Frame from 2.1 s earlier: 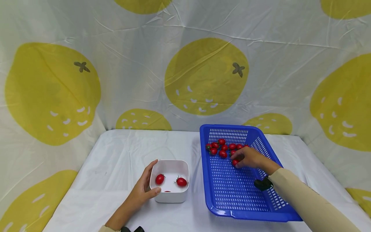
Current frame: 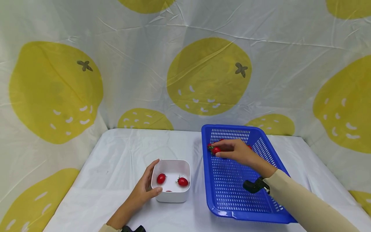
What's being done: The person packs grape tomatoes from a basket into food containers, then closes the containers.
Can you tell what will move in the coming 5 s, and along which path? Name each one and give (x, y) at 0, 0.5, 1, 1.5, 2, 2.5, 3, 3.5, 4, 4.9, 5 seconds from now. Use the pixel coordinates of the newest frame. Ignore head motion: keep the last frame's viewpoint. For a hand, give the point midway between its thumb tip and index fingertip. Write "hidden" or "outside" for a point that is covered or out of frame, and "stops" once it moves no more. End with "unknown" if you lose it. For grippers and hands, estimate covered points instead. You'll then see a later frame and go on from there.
red grape tomato: (216, 151) (204, 153) (195, 155) (186, 157) (181, 160) (181, 161) (181, 164) (175, 186) stops
right hand: (218, 151) (207, 153) (198, 155) (188, 158) (182, 161) (182, 162) (182, 165) (182, 165) (183, 164) (189, 158) (193, 157)

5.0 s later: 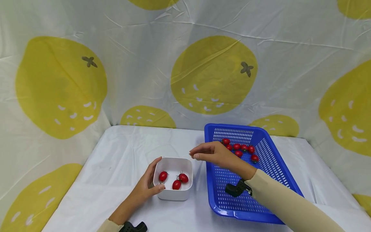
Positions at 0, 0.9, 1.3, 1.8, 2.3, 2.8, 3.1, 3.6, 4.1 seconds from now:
right hand: (196, 156) (221, 148) (229, 145) (236, 144) (239, 144) (240, 148) (239, 153) (239, 158) (239, 158)

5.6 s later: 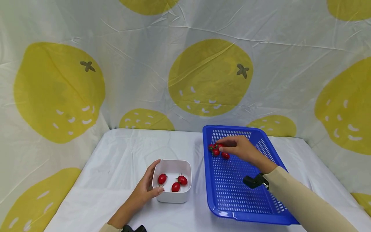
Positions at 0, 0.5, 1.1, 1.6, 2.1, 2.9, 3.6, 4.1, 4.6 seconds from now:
red grape tomato: (219, 147) (204, 150) (189, 157) (182, 164) (181, 166) (172, 180) stops
right hand: (222, 147) (206, 149) (191, 158) (184, 164) (182, 166) (182, 165) (182, 165) (183, 163) (198, 153)

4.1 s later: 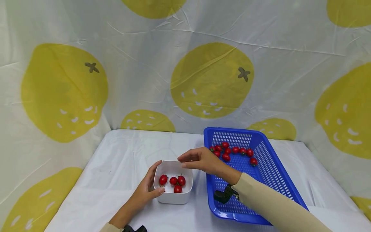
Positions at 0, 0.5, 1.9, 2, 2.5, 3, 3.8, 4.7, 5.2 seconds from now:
red grape tomato: (226, 157) (226, 157) (226, 157) (226, 157) (226, 157) (226, 157) (225, 157) (225, 152) (223, 147)
right hand: (184, 164) (199, 155) (226, 147) (228, 146) (229, 149) (227, 154) (227, 158) (228, 153) (226, 146)

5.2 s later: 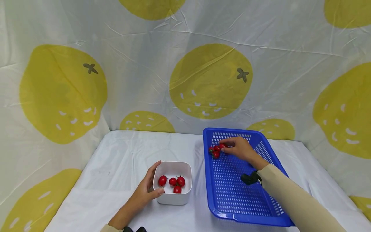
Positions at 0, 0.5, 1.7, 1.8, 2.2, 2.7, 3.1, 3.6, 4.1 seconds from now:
red grape tomato: (222, 147) (214, 144) (186, 159) (185, 161) (182, 164) (179, 180) stops
right hand: (225, 147) (217, 144) (187, 160) (186, 162) stops

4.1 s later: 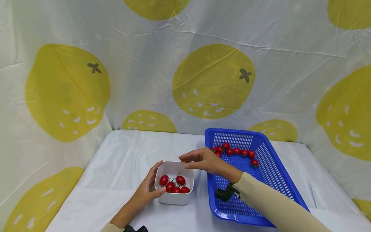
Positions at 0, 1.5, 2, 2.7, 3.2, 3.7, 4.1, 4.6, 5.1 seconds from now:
right hand: (186, 163) (212, 148) (219, 146) (220, 151) (221, 155) (220, 159) (220, 160) (220, 160) (221, 155)

